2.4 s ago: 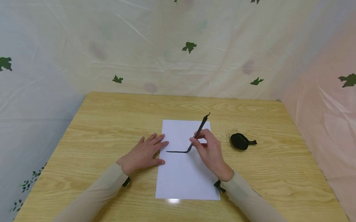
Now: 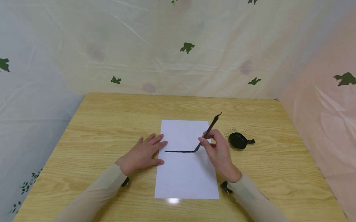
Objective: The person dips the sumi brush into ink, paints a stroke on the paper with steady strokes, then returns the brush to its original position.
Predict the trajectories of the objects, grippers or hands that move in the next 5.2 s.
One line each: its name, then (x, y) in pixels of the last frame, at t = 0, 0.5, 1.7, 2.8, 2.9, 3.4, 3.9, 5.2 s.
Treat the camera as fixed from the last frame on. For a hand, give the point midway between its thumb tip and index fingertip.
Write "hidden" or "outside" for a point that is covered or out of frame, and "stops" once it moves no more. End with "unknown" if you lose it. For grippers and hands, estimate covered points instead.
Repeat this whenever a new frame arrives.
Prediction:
dark sumi brush: (208, 131) (210, 131) (215, 132) (219, 133) (220, 133) (222, 133) (223, 133) (228, 133)
right hand: (202, 138) (204, 137) (208, 138) (212, 138) (213, 138) (214, 138) (216, 139) (221, 138)

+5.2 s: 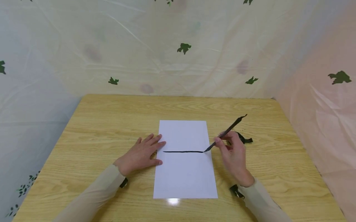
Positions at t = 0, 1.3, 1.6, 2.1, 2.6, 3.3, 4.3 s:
dark sumi brush: (225, 133) (261, 131) (276, 129) (288, 129) (287, 127) (278, 128) (257, 148)
right hand: (218, 137) (250, 132) (262, 130) (273, 129) (276, 128) (268, 128) (254, 145)

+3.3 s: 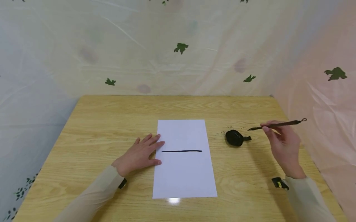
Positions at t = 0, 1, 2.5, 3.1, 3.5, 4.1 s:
dark sumi brush: (276, 125) (256, 146) (246, 156) stops
right hand: (266, 126) (253, 143) (249, 154) (250, 155) (250, 156) (252, 153)

